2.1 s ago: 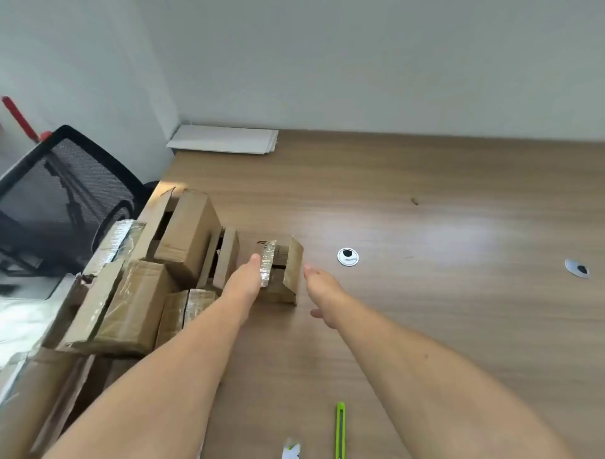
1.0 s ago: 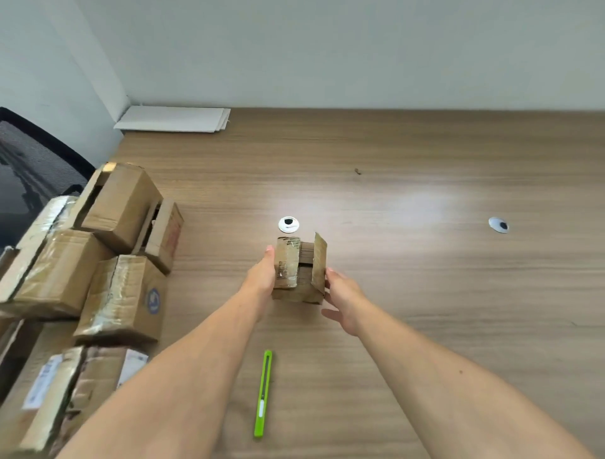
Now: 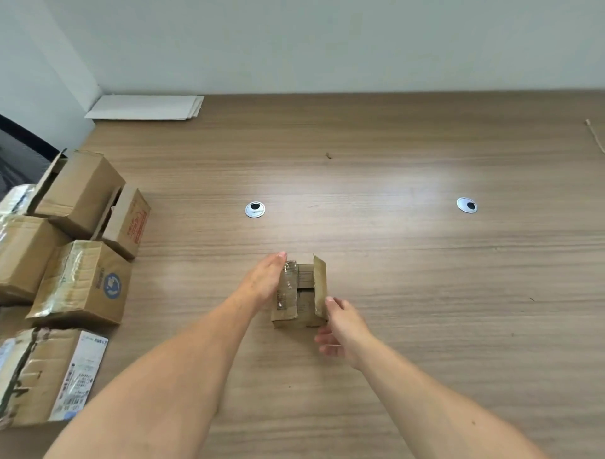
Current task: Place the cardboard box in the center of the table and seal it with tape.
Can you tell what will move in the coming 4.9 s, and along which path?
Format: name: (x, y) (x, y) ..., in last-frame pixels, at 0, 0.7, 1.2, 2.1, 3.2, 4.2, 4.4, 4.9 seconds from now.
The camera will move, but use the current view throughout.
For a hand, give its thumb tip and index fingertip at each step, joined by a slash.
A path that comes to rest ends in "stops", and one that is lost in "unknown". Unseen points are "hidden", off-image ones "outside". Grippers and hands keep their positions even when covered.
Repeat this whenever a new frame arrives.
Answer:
small brown cardboard box: (301, 293) (297, 300) (296, 305) (302, 306) stops
roll of clear tape with white printed core: (161, 378) (161, 378) (161, 378) (163, 388) (178, 302) (263, 303) (263, 306) (270, 310)
left hand: (283, 253)/(282, 253) (266, 287)/(277, 293) (262, 292)/(268, 303) (167, 360)/(166, 382) (196, 282)/(171, 306) (280, 280)/(265, 297) (281, 285)/(267, 301) (288, 287)/(279, 291)
right hand: (330, 299)/(329, 300) (320, 283)/(327, 275) (320, 277)/(332, 268) (187, 353)/(179, 367) (225, 269)/(228, 264) (342, 291)/(345, 288) (344, 295)/(345, 293) (346, 300)/(345, 298)

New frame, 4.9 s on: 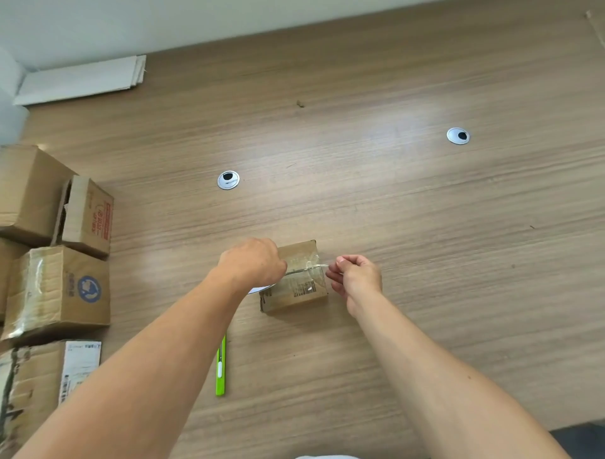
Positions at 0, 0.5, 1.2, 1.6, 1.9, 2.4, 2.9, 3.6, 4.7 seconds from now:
small brown cardboard box: (295, 278) (293, 276) (291, 276) (288, 276) (286, 275) (293, 273) (291, 270) (315, 276) (318, 266)
roll of clear tape with white printed core: (259, 288) (262, 286) (267, 284) (250, 274) (235, 287) (248, 287) (245, 272) (305, 256) (278, 267)
left hand: (274, 260)/(265, 265) (275, 258)/(267, 264) (289, 260)/(271, 278) (259, 257)/(244, 279) (242, 268)/(226, 290) (256, 266)/(239, 286) (250, 258)/(255, 269) (319, 235)/(308, 252) (281, 243)/(255, 268)
right hand: (339, 262)/(338, 260) (328, 269)/(333, 272) (312, 260)/(318, 259) (314, 260)/(321, 252) (319, 259)/(322, 251) (328, 257)/(328, 252) (325, 259)/(320, 256) (319, 236)/(314, 243) (332, 242)/(327, 249)

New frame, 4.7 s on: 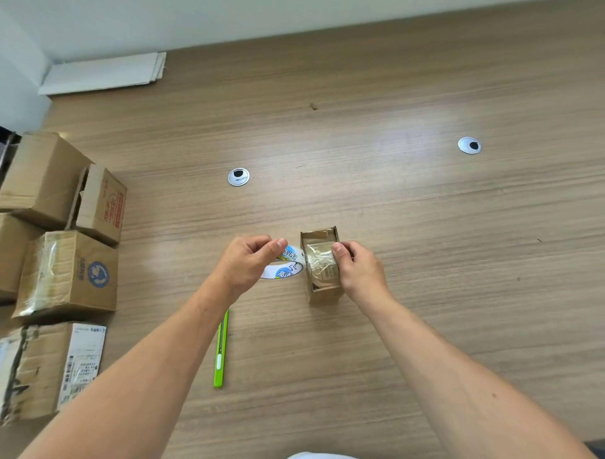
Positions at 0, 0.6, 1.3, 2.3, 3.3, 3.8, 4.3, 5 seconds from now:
small brown cardboard box: (321, 265) (323, 269) (310, 284) (306, 280) (303, 277) (302, 277) (302, 276) (307, 274)
roll of clear tape with white printed core: (283, 262) (305, 261) (325, 270) (297, 268) (277, 272) (275, 273) (257, 276) (256, 280)
left hand: (287, 240)/(260, 263) (311, 237)/(286, 261) (340, 252)/(318, 268) (302, 250)/(290, 269) (284, 253)/(263, 275) (285, 253)/(264, 275) (263, 253)/(250, 276) (262, 261)/(245, 283)
right hand: (337, 243)/(332, 250) (350, 256)/(335, 261) (334, 259)/(327, 258) (334, 262)/(329, 264) (320, 262)/(326, 265) (305, 261)/(327, 266) (308, 262)/(331, 263) (326, 255)/(330, 272)

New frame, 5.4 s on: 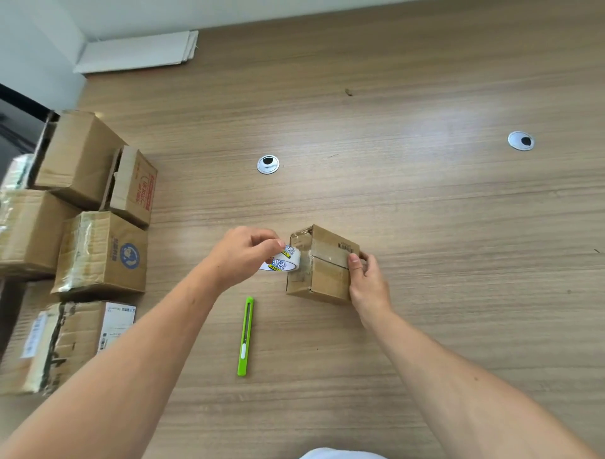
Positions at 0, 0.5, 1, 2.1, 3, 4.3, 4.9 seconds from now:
small brown cardboard box: (322, 264) (331, 264) (344, 270) (346, 264) stops
roll of clear tape with white printed core: (280, 259) (310, 257) (335, 253) (315, 276) (305, 276) stops
green utility knife: (246, 336) (246, 336) (246, 336) (246, 336) (246, 336) (251, 280) (285, 257)
left hand: (281, 243)/(272, 259) (331, 244)/(319, 252) (345, 232)/(330, 256) (323, 257)/(314, 273) (253, 271)/(252, 276) (251, 269)/(258, 268) (274, 260)/(275, 274)
right hand: (351, 252)/(351, 255) (351, 241)/(358, 233) (354, 241)/(358, 229) (340, 239)/(362, 222) (347, 235)/(362, 222) (347, 236)/(356, 224) (347, 235)/(356, 226)

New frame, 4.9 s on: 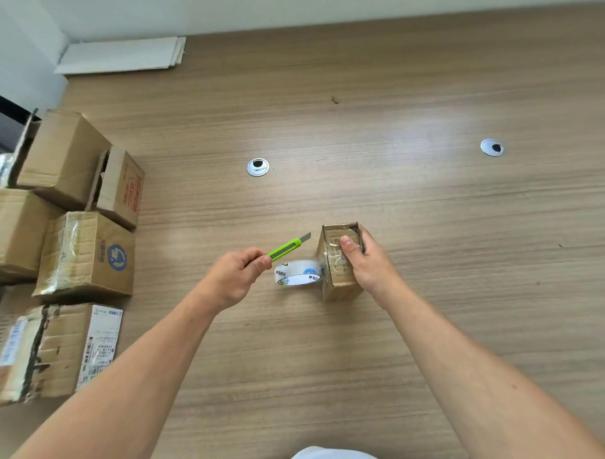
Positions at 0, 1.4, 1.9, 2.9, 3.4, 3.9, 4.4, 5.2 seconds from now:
roll of clear tape with white printed core: (298, 274) (298, 274) (298, 274) (303, 278) (298, 290) (286, 284) (256, 281) (199, 295)
green utility knife: (283, 250) (297, 253) (263, 263) (255, 295) stops
left hand: (268, 257)/(269, 271) (289, 243)/(265, 257) (250, 274)/(248, 274) (316, 266)/(318, 263) (306, 265)/(307, 269) (291, 262)/(293, 264) (256, 247)/(255, 247) (207, 299)/(217, 289)
right hand: (338, 232)/(345, 225) (340, 233)/(345, 224) (337, 233)/(343, 226) (337, 234)/(339, 227) (334, 238)/(337, 229) (331, 237)/(340, 228) (252, 247)/(261, 247) (210, 265)/(207, 269)

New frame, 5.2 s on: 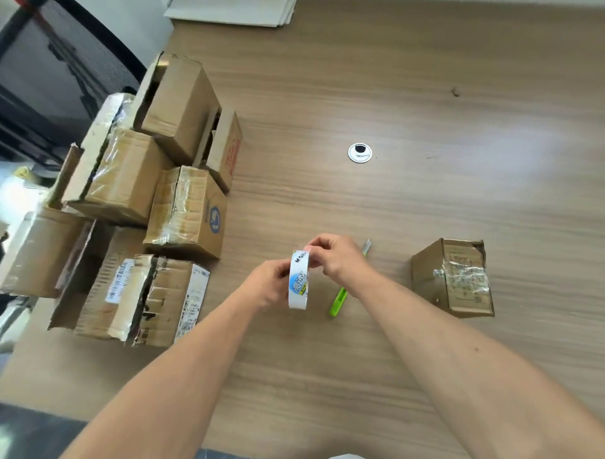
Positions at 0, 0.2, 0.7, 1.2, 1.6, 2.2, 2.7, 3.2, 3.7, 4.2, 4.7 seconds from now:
small brown cardboard box: (454, 277) (454, 277) (454, 277) (454, 277) (454, 277) (454, 277) (447, 280) (438, 270) (441, 273) (438, 272) (417, 265)
roll of clear tape with white printed core: (299, 279) (294, 276) (296, 272) (290, 268) (288, 264) (296, 262) stops
left hand: (298, 283)/(316, 277) (285, 283)/(288, 292) (278, 280)/(276, 291) (275, 279)/(269, 286) (274, 279)/(267, 290) (311, 203)/(317, 210) (455, 263)/(449, 271) (444, 257)/(439, 277) (448, 253)/(436, 289) (446, 251)/(435, 282) (396, 248)/(402, 276)
right hand: (308, 249)/(307, 254) (303, 230)/(303, 238) (295, 238)/(304, 240) (303, 229)/(311, 228) (317, 229)/(319, 235) (410, 202)/(398, 205) (467, 257)/(451, 271) (459, 255)/(447, 259) (461, 256)/(450, 266) (459, 251)/(452, 273) (479, 252)/(464, 252)

